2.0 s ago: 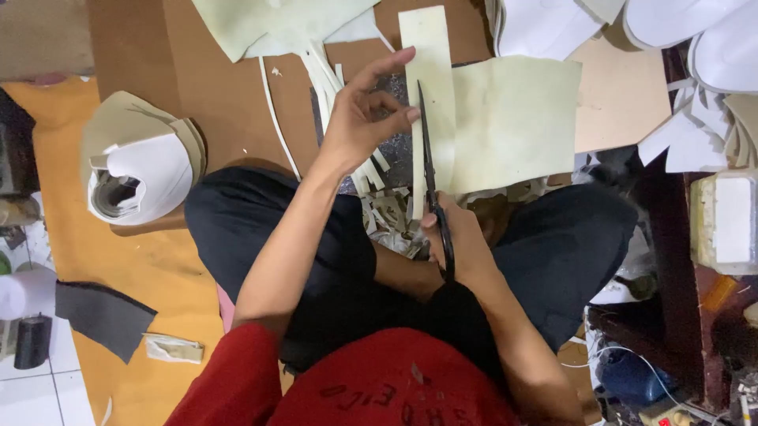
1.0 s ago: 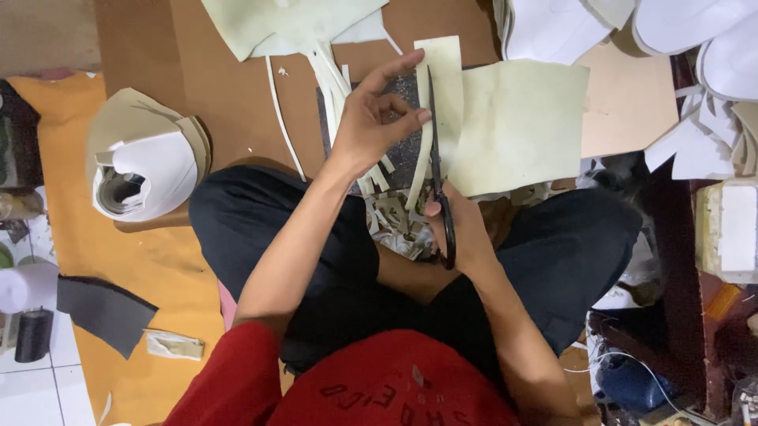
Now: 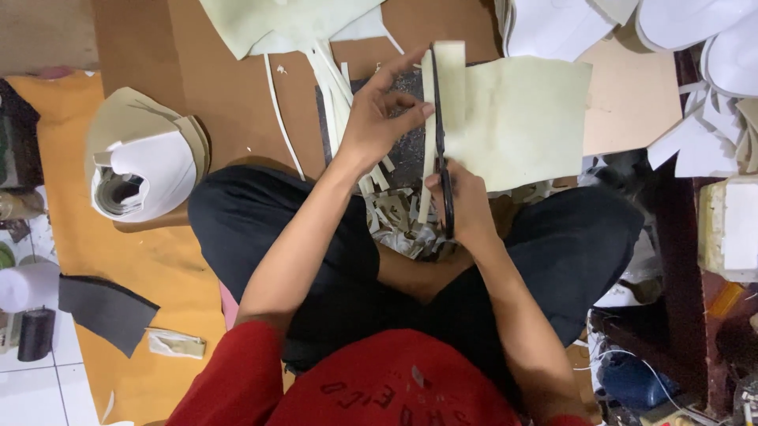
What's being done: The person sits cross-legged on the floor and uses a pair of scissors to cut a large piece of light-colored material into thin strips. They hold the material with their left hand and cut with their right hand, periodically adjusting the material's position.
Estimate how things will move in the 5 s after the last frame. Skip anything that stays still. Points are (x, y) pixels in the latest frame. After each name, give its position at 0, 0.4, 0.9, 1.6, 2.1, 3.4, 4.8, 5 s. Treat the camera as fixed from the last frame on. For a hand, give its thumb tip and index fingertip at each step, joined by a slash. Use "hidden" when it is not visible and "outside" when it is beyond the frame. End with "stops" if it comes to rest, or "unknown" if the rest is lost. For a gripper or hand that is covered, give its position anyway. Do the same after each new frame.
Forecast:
black scissors: (441, 151) (473, 126) (452, 109) (473, 102) (496, 108) (433, 205) stops
long pale green band: (451, 101) (434, 102) (434, 102) (436, 104) (422, 58) (426, 55) (428, 67) (430, 71)
thin pale strip: (429, 136) (345, 99) hidden hidden hidden hidden hidden hidden
left hand: (431, 107)/(423, 51) (329, 61)/(291, 16) (404, 106)/(408, 92) (427, 118)/(417, 124) (417, 75)/(420, 80) (421, 126)/(423, 83) stops
right hand: (426, 172)/(432, 188) (447, 146)/(475, 171) (434, 155)/(464, 144) (452, 141)/(473, 129) (469, 143)/(477, 140) (421, 223)/(431, 230) (424, 227)/(429, 242) (422, 223)/(430, 240)

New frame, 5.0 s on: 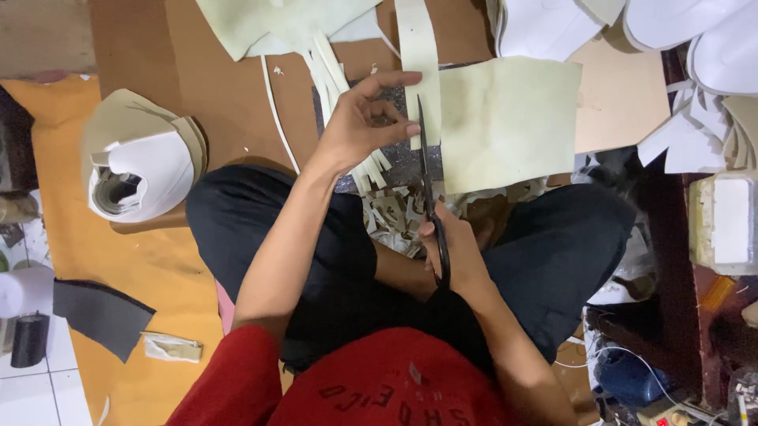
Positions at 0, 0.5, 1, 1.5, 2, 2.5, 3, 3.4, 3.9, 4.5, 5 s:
black scissors: (430, 201) (429, 197) (429, 202) (434, 198) (433, 188) (433, 188) (434, 191) (427, 194) (434, 190) (435, 185) (435, 175)
long pale green band: (420, 69) (424, 79) (422, 87) (422, 74) (427, 83) (427, 82) (426, 88) (417, 92) (425, 98) (432, 104) (434, 109)
left hand: (417, 127)/(417, 82) (418, 122)/(417, 77) (416, 118)/(414, 68) (419, 117)/(416, 63) (419, 124)/(416, 67) (420, 124)/(416, 68) (421, 121)/(414, 57) (412, 103)/(405, 47) (415, 100)/(407, 42) (420, 110)/(407, 38) (423, 111)/(409, 45)
right hand: (416, 219)/(424, 236) (417, 218)/(427, 233) (420, 223)/(425, 243) (423, 219)/(427, 231) (427, 217)/(429, 215) (429, 195)/(428, 221) (424, 201)/(422, 223) (414, 214)/(419, 228) (423, 210)/(428, 222) (423, 206)/(427, 218) (423, 185)/(425, 206)

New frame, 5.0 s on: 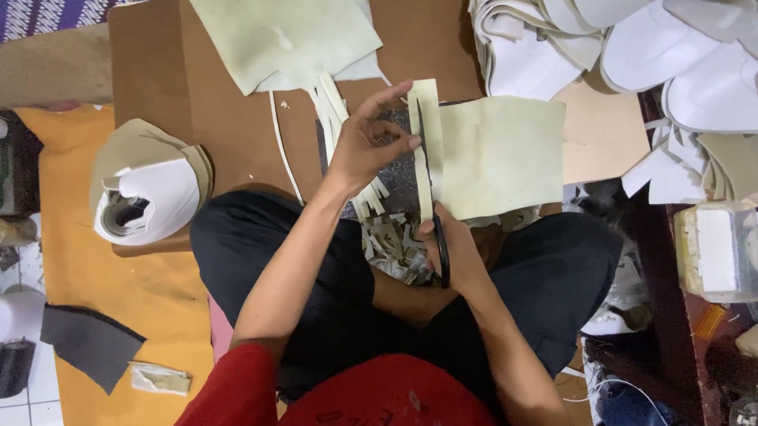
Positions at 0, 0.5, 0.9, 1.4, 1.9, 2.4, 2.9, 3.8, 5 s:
black scissors: (432, 201) (433, 190) (424, 179) (424, 163) (438, 156) (440, 153) (440, 154) (447, 153) (464, 138)
long pale green band: (431, 140) (439, 141) (425, 137) (427, 146) (427, 146) (427, 146) (427, 146) (427, 146) (405, 139)
thin pale strip: hidden (422, 155) (406, 144) (347, 137) hidden hidden hidden hidden hidden
left hand: (421, 142)/(408, 84) (428, 153)/(417, 91) (415, 143)/(404, 95) (329, 125)/(324, 77) (345, 125)/(323, 89) (361, 106)/(369, 101) (382, 113)/(387, 113) (410, 145)/(421, 140) (421, 126)/(428, 126)
right hand: (421, 210)/(423, 231) (426, 208)/(422, 221) (414, 198)/(412, 206) (420, 177)/(425, 195) (422, 192)/(451, 187) (423, 190)/(453, 182) (421, 189)/(457, 183) (427, 186)/(460, 180) (415, 182)/(442, 180)

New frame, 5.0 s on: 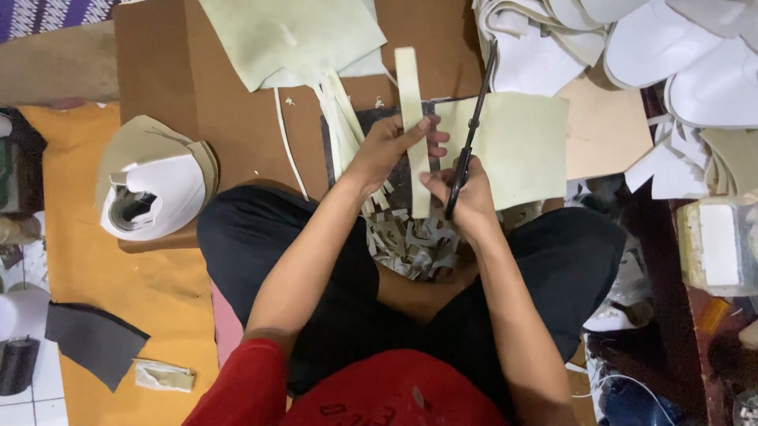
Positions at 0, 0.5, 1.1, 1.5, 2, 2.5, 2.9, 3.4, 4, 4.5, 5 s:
black scissors: (471, 133) (510, 124) (434, 217) (439, 213) (440, 212) (436, 216) (440, 214) (442, 211) (439, 217) (441, 210) (441, 204)
long pale green band: (415, 133) (446, 153) (426, 109) (430, 105) (430, 104) (424, 79) (433, 89) (437, 117) (431, 114) (434, 124) (434, 128)
left hand: (429, 120)/(435, 121) (435, 168)/(440, 134) (429, 149)/(425, 111) (432, 150)/(428, 113) (434, 151)/(429, 113) (426, 149)/(422, 111) (430, 155)/(426, 116) (436, 153)/(430, 110) (430, 142)/(424, 101) (433, 156)/(423, 103) (432, 148)/(422, 103)
right hand: (423, 177)/(449, 174) (446, 140)/(474, 143) (430, 227)/(426, 238) (436, 223)/(427, 237) (434, 225)/(436, 244) (428, 239)/(429, 252) (430, 240)/(429, 245) (436, 226)/(432, 248) (430, 234)/(427, 242) (433, 235)/(432, 246) (438, 222)/(429, 246)

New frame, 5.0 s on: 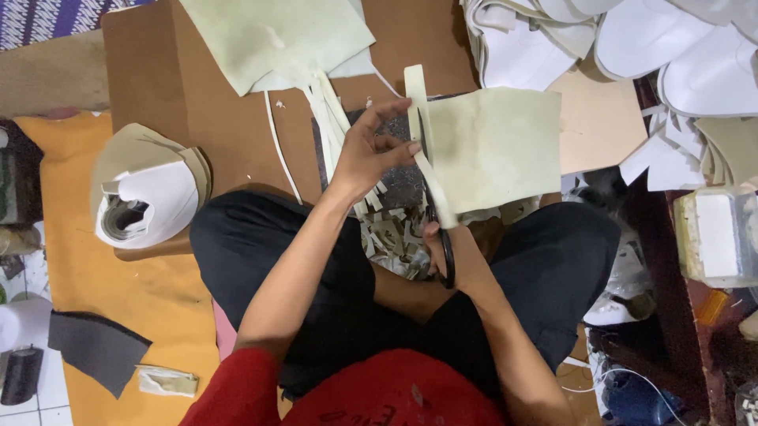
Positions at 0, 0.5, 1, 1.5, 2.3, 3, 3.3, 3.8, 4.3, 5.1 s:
black scissors: (432, 204) (435, 200) (435, 197) (430, 182) (416, 184) (427, 131) (472, 151) (490, 200) (561, 193) (611, 187)
large pale green sheet: (495, 148) (495, 148) (495, 148) (495, 148) (495, 148) (495, 148) (495, 148) (495, 148) (506, 150) (462, 155)
long pale green band: (420, 128) (421, 133) (423, 138) (424, 139) (416, 136) (416, 136) (427, 158) (443, 232) hidden hidden
thin pale strip: (426, 169) (425, 176) (430, 177) (434, 180) (368, 127) (334, 124) (334, 124) hidden hidden hidden
left hand: (419, 148)/(407, 103) (415, 136)/(406, 97) (417, 142)/(404, 95) (419, 149)/(405, 100) (339, 97)/(311, 48) (393, 135)/(396, 126) (430, 149)/(428, 144) (427, 239)/(432, 237) (445, 171)/(435, 179) (412, 142)/(425, 115)
right hand: (429, 221)/(422, 246) (425, 231)/(428, 246) (427, 222)/(426, 235) (428, 197)/(420, 223) (402, 203)/(424, 220) (416, 180)/(441, 166) (430, 189)/(450, 180) (456, 226)/(479, 221) (502, 187)/(530, 196) (525, 191)/(564, 203)

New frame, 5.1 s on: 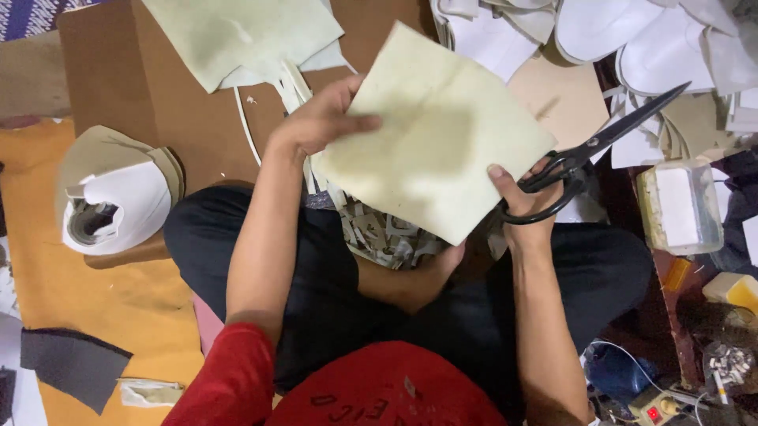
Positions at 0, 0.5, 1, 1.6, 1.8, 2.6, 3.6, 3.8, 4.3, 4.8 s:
black scissors: (574, 159) (560, 184) (542, 158) (556, 151) (536, 150) (538, 148) (532, 91) (506, 109) (479, 174) (442, 214)
large pale green sheet: (432, 133) (435, 102) (410, 99) (424, 113) (423, 122) (421, 106) (388, 86) (399, 114) (362, 73) (360, 78)
left hand: (384, 125)/(396, 98) (380, 99)/(381, 73) (354, 93)/(362, 71) (375, 121)/(367, 77) (380, 130)/(366, 112) (384, 117)/(374, 84) (344, 136)/(350, 109) (348, 126)/(359, 106) (333, 110)/(311, 89) (336, 102)/(308, 84)
right hand: (496, 167)/(533, 177) (491, 168)/(515, 162) (465, 168)/(480, 166) (482, 162)/(507, 165) (480, 161)/(511, 161) (471, 160)/(504, 163) (470, 102)/(491, 104) (449, 140)/(482, 131) (473, 185)/(456, 197) (436, 229)/(436, 242)

